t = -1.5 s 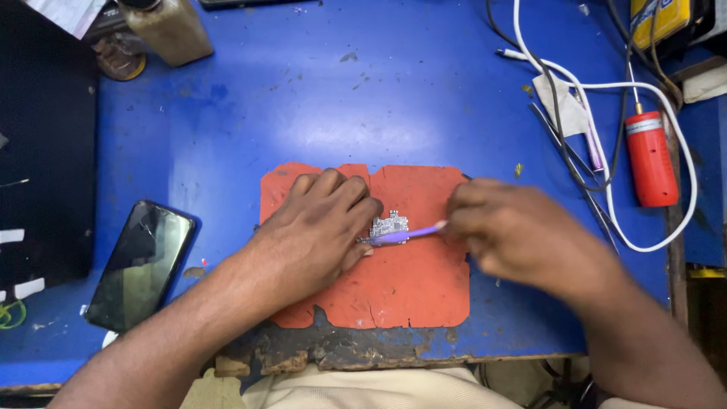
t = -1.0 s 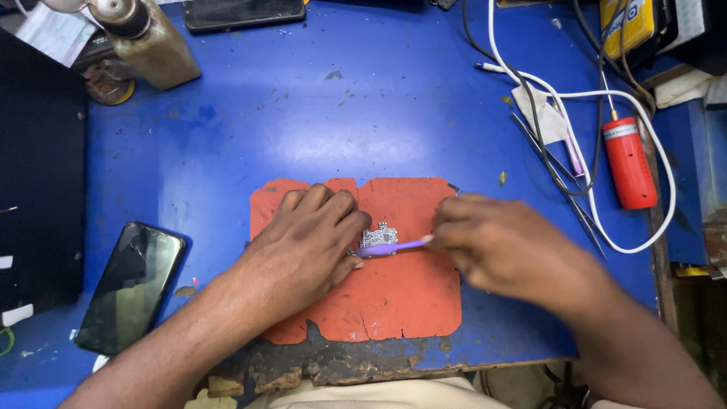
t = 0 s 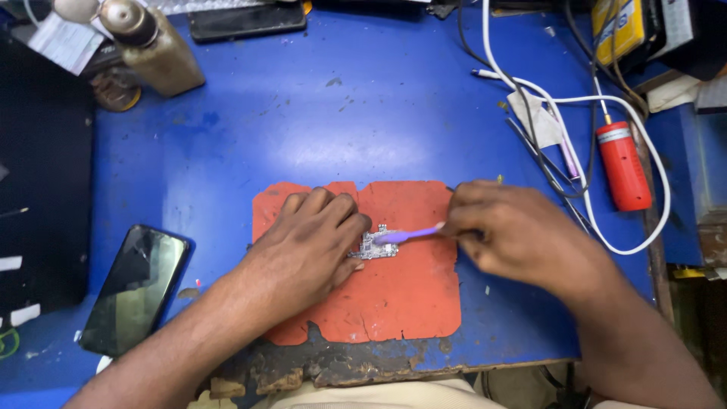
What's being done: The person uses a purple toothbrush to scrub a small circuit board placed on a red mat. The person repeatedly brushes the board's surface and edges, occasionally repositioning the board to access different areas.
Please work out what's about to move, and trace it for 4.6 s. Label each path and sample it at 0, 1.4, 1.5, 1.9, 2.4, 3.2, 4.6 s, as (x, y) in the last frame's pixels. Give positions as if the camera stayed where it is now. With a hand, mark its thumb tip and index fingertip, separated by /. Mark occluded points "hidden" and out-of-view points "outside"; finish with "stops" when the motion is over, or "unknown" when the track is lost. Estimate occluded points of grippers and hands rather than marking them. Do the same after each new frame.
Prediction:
purple toothbrush: (412, 234) (391, 240) (390, 243) (408, 237) (386, 242) (404, 245) (400, 241)

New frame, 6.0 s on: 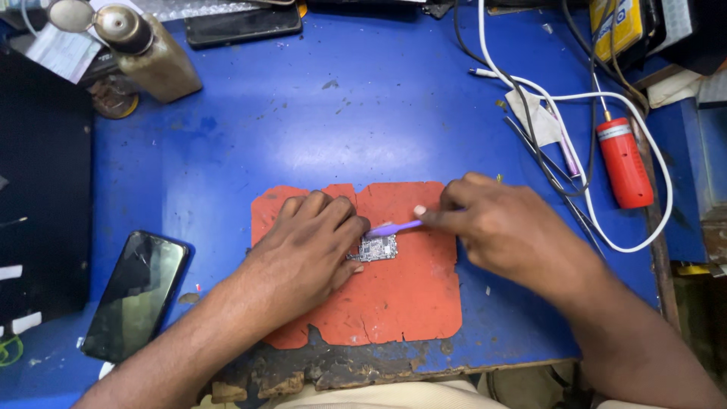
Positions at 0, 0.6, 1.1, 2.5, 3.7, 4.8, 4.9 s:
purple toothbrush: (399, 227) (406, 225) (383, 234) (383, 242) (380, 250) (406, 233) (382, 242)
right hand: (460, 229)/(417, 217) (441, 237)/(422, 219) (440, 245)/(408, 224) (437, 258)/(420, 242) (442, 264)/(429, 251) (447, 244)/(436, 233) (438, 258)/(425, 245)

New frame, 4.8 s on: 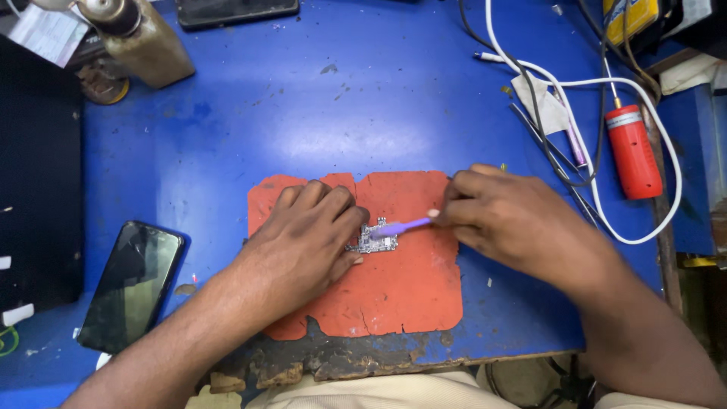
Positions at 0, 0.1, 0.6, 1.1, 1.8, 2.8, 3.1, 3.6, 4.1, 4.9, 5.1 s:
purple toothbrush: (408, 225) (383, 235) (408, 218) (394, 231) (409, 229) (408, 225) (408, 230) (388, 234) (389, 224) (403, 236) (378, 244)
right hand: (450, 236)/(438, 225) (440, 251)/(426, 237) (448, 236)/(431, 219) (447, 247)/(434, 234) (447, 245)/(430, 228) (450, 238)/(429, 223) (450, 243)/(434, 229) (435, 257)/(421, 239) (440, 246)/(430, 230) (440, 249)/(431, 238) (430, 263)/(415, 247)

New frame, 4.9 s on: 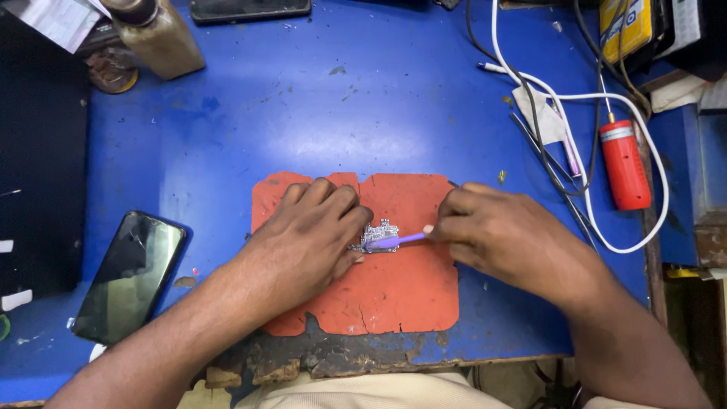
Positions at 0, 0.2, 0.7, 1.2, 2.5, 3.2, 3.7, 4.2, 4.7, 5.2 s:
purple toothbrush: (402, 239) (378, 246) (383, 242) (405, 238) (412, 227) (413, 228) (406, 232) (384, 239) (418, 227) (382, 236)
right hand: (438, 253)/(429, 241) (429, 265)/(415, 250) (427, 260)/(416, 247) (442, 252)/(433, 246) (448, 242)/(436, 231) (456, 240)/(451, 231) (453, 248)/(445, 237) (439, 258)/(426, 240) (457, 240)/(435, 223) (439, 256)/(431, 243)

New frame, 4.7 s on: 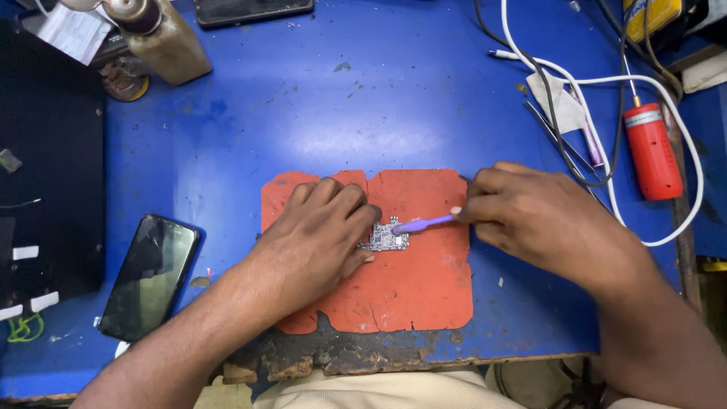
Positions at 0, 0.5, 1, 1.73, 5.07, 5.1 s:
purple toothbrush: (428, 223) (391, 233) (409, 231) (387, 241) (412, 230) (411, 230)
right hand: (469, 235)/(446, 218) (450, 252)/(442, 238) (458, 249)/(443, 238) (445, 257)/(438, 246) (458, 231)/(446, 216) (457, 233)/(446, 220)

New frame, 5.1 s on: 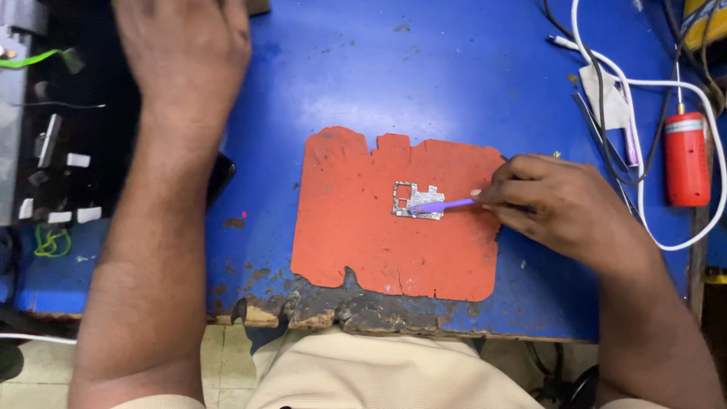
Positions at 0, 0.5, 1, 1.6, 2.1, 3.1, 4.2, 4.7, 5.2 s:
right hand: (492, 213)/(484, 199) (494, 217)/(490, 204) (494, 215)/(490, 203) (494, 220)/(494, 209) (489, 226)/(488, 212) (506, 218)/(501, 204) unknown

